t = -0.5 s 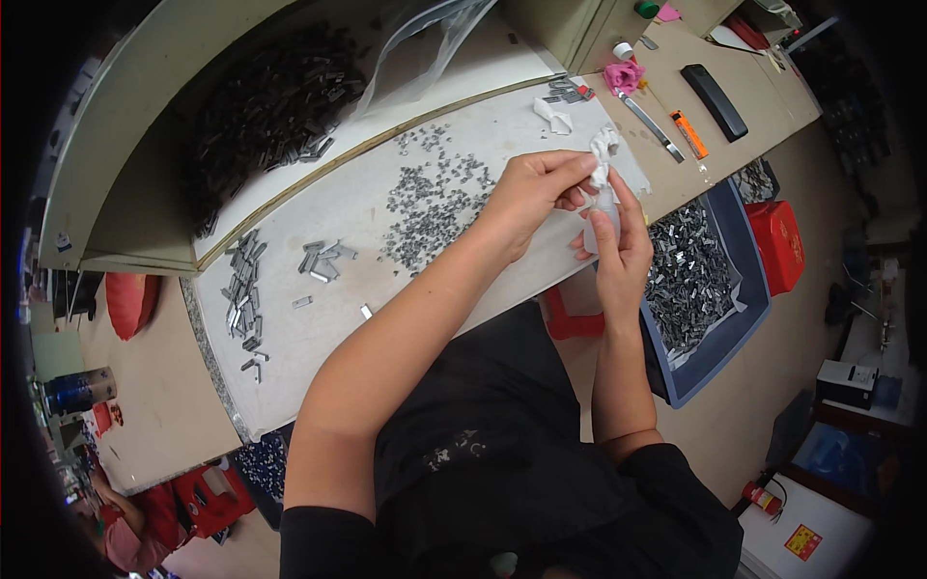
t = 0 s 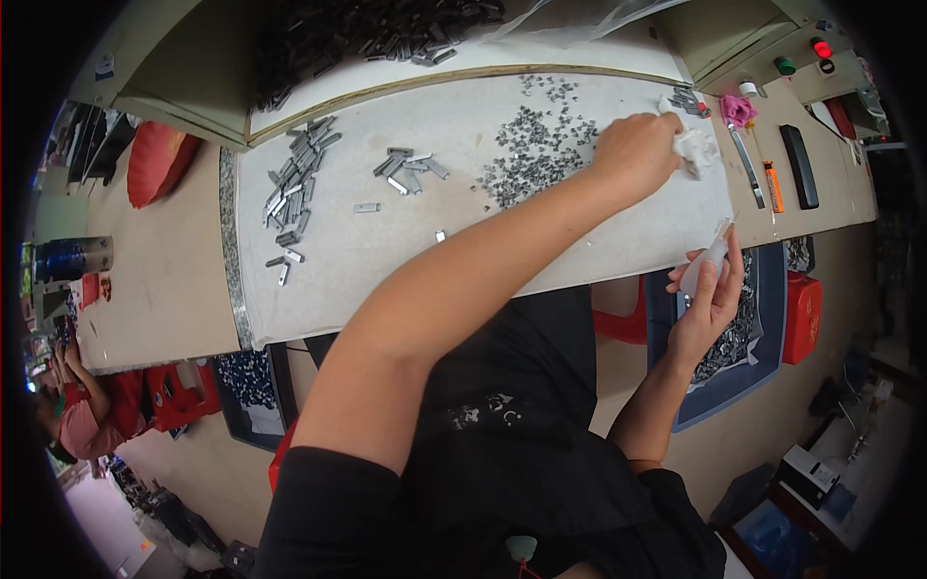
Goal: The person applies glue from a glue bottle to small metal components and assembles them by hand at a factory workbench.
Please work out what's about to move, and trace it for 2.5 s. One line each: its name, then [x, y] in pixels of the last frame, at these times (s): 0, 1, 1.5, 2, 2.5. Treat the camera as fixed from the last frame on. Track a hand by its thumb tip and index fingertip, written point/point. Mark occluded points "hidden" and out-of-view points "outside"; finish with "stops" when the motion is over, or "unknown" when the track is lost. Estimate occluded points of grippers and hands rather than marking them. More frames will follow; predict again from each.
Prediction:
translucent glue bottle: [704, 268] [565, 270] [544, 279] [526, 278] [612, 296]
crumpled white tissue: [695, 149] [675, 154] stops
small rectangular metal piece: [440, 236] [421, 248] [437, 254] [481, 266] [477, 266]
left hand: [676, 160]/[670, 133] [422, 264]/[413, 241] [422, 263]/[422, 248] [470, 272]/[476, 249] [471, 277]/[477, 255]
right hand: [708, 259]/[727, 228] [560, 272]/[567, 218] [542, 282]/[542, 223] [534, 291]/[530, 218] [594, 319]/[633, 271]

